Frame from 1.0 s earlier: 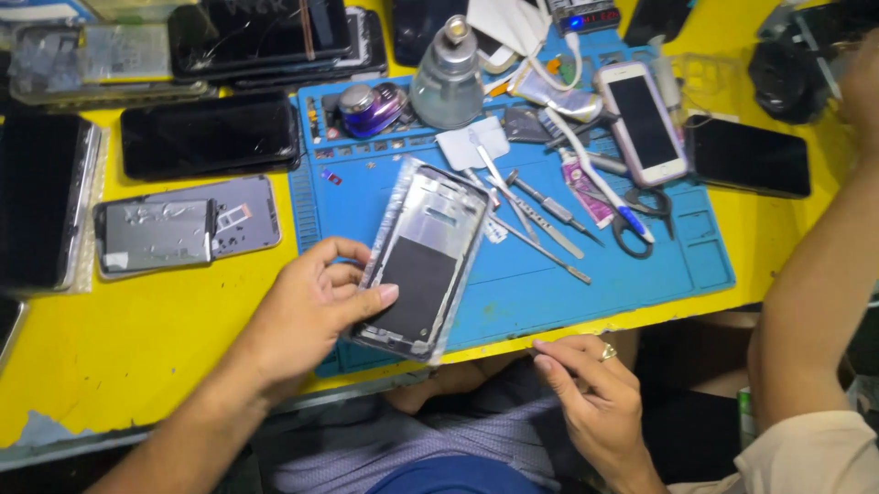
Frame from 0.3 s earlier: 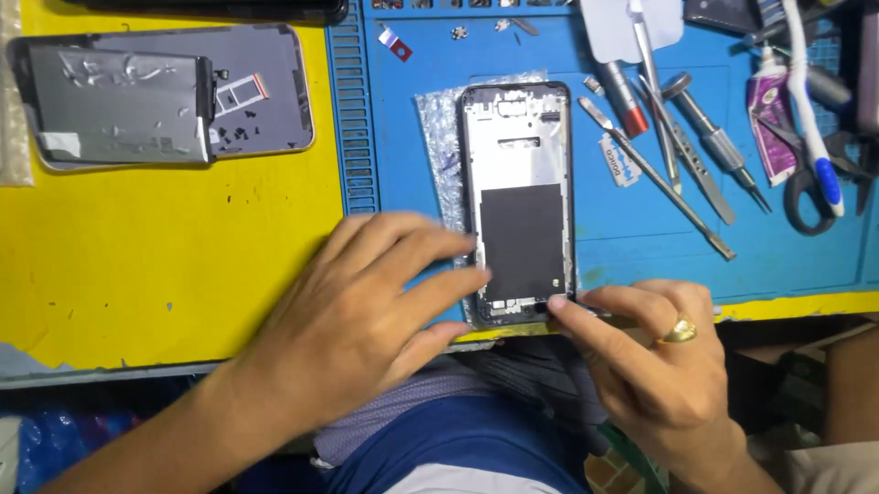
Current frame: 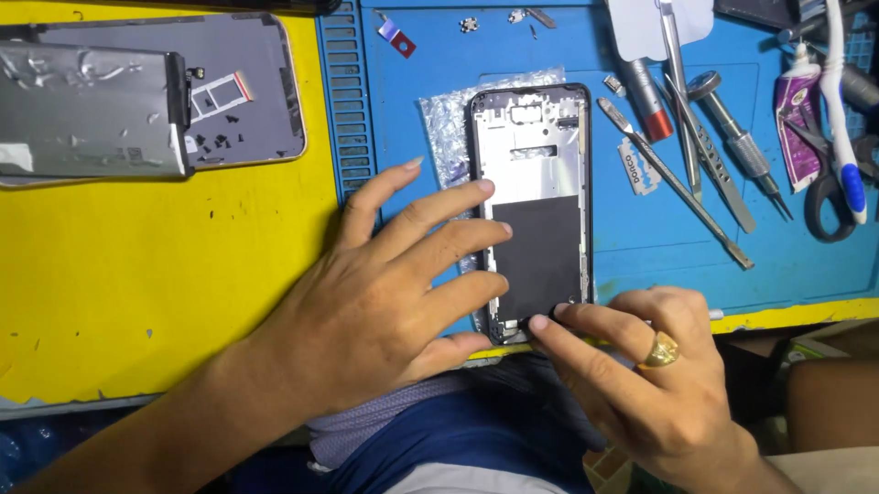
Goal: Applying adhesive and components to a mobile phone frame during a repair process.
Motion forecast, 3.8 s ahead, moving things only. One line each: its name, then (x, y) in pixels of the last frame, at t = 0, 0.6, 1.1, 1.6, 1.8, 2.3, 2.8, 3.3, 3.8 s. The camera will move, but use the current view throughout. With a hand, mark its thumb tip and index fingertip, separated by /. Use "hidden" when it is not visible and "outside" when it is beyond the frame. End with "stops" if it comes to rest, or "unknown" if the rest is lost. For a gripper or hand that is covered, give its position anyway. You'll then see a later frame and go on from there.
thin white-handled tool: (635, 336) (605, 339) outside outside outside (631, 330) (615, 311) (614, 313) (621, 319)
left hand: (485, 346)/(494, 289) (491, 332)/(509, 270) (496, 358)/(538, 271) (517, 375)/(548, 275) (507, 361)/(543, 266) (497, 343)/(537, 249) (492, 342)/(527, 247) (494, 342)/(521, 242) (497, 330)/(521, 247)
right hand: (558, 341)/(539, 321) (540, 337)/(531, 314) outside outside outside (552, 342)/(552, 317) (539, 332)/(533, 310) stops

